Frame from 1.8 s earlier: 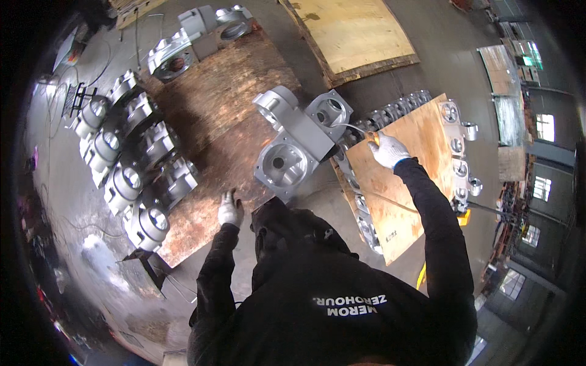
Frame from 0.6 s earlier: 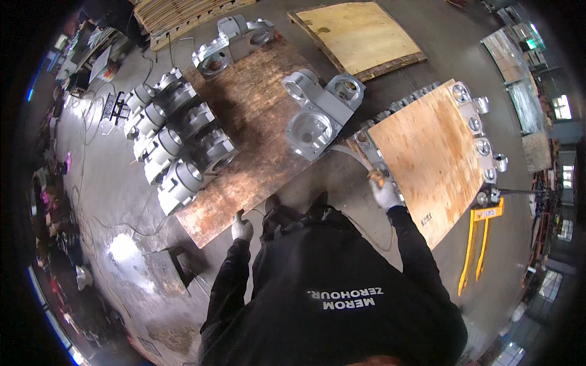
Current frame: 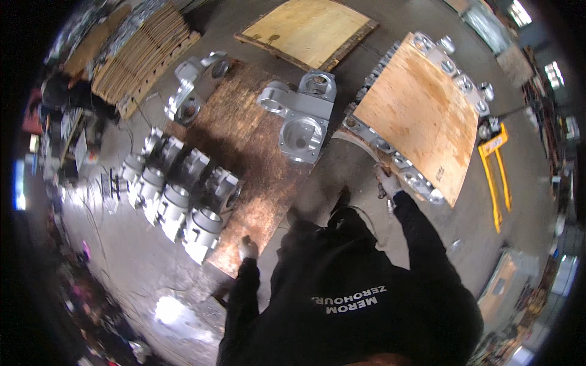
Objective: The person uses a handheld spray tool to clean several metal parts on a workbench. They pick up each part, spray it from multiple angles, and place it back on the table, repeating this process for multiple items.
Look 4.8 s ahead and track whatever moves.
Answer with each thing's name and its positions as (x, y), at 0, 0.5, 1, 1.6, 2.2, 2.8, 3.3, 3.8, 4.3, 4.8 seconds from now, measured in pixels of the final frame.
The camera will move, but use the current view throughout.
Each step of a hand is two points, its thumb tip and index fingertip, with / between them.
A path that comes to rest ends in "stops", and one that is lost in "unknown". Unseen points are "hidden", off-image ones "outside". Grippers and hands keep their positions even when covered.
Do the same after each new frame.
air blow gun with long curved nozzle: (382, 169) (372, 151) (356, 153) (375, 142) (384, 168) (380, 211) (345, 221) (330, 216) (332, 218) (320, 214)
large silver twin-bore metal casting: (305, 110) (305, 110) (305, 110) (305, 110) (307, 113) (296, 118) stops
left hand: (251, 241)/(248, 236) (260, 248)/(255, 242) (272, 231)/(268, 221) (250, 138)/(242, 131) (320, 176)/(308, 156) (293, 163)/(290, 156) (274, 175)/(269, 159) (214, 211)/(206, 202) (221, 214)/(215, 207) (223, 208)/(216, 208)
right hand: (378, 169)/(378, 173) (369, 149)/(369, 150) (355, 151)/(352, 154) (372, 139)/(370, 140) (385, 164)/(384, 172) (381, 205)/(378, 210) (341, 222)/(339, 223) (323, 214)/(319, 219) (327, 216)/(323, 227) (315, 212)/(312, 221)

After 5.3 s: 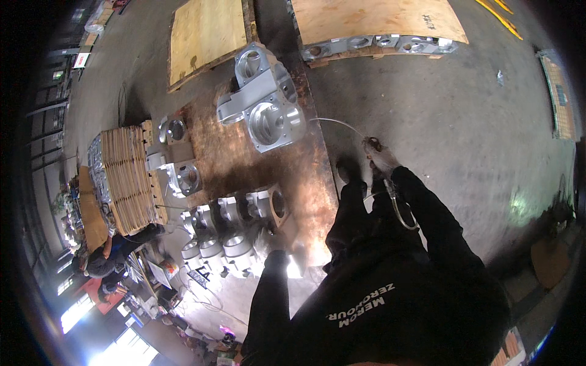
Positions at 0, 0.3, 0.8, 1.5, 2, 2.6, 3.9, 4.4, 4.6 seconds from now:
air blow gun with long curved nozzle: (372, 145) (357, 142) (364, 145) (364, 125) (352, 126) (358, 121) (356, 103) (350, 104) (352, 85)
right hand: (364, 146)/(364, 149) (349, 145)/(351, 153) (357, 144)/(362, 152) (355, 128)/(361, 141) (346, 128)/(352, 140) (351, 123)/(359, 137) (348, 104)/(356, 117) (347, 105)/(352, 114) (345, 85)/(347, 92)

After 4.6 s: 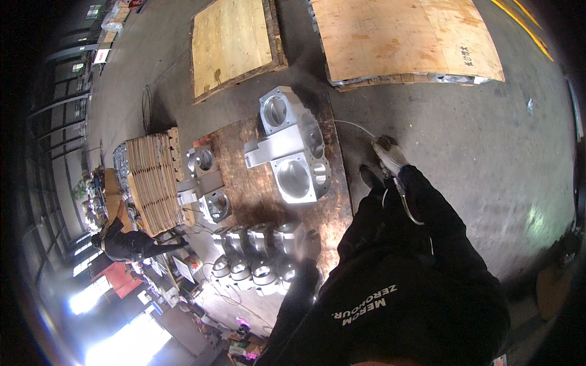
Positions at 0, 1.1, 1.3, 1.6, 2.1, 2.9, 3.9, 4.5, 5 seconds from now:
air blow gun with long curved nozzle: (382, 143) (377, 133) (368, 133) (372, 128) (363, 126) (367, 132) (347, 106) (339, 107) (370, 140)
left hand: (316, 236)/(313, 228) (320, 231)/(318, 226) (319, 233)/(319, 230) (325, 233)/(321, 229) (323, 238)/(322, 232) (298, 264)/(284, 269) (308, 275)/(281, 269) (307, 281)/(281, 274) (311, 272)/(290, 267)
right hand: (375, 144)/(377, 148) (370, 131)/(374, 143) (361, 135)/(366, 148) (365, 130)/(368, 138) (357, 127)/(364, 140) (361, 135)/(365, 146) (338, 106)/(348, 118) (332, 111)/(338, 120) (363, 142)/(364, 149)

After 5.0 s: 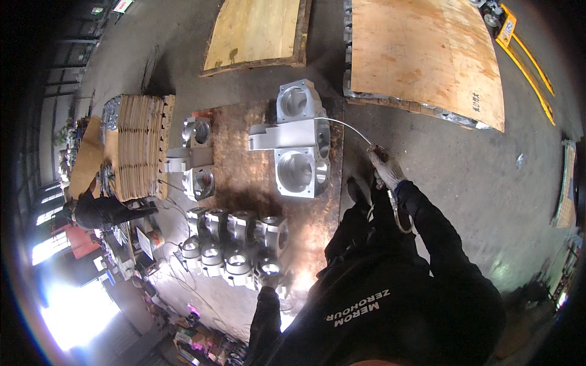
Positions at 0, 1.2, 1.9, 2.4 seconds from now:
air blow gun with long curved nozzle: (377, 152) (376, 155) (383, 172) (370, 175)
right hand: (371, 152)/(369, 159) (369, 156)/(373, 168) (375, 172)/(378, 182) (365, 179)/(367, 184)

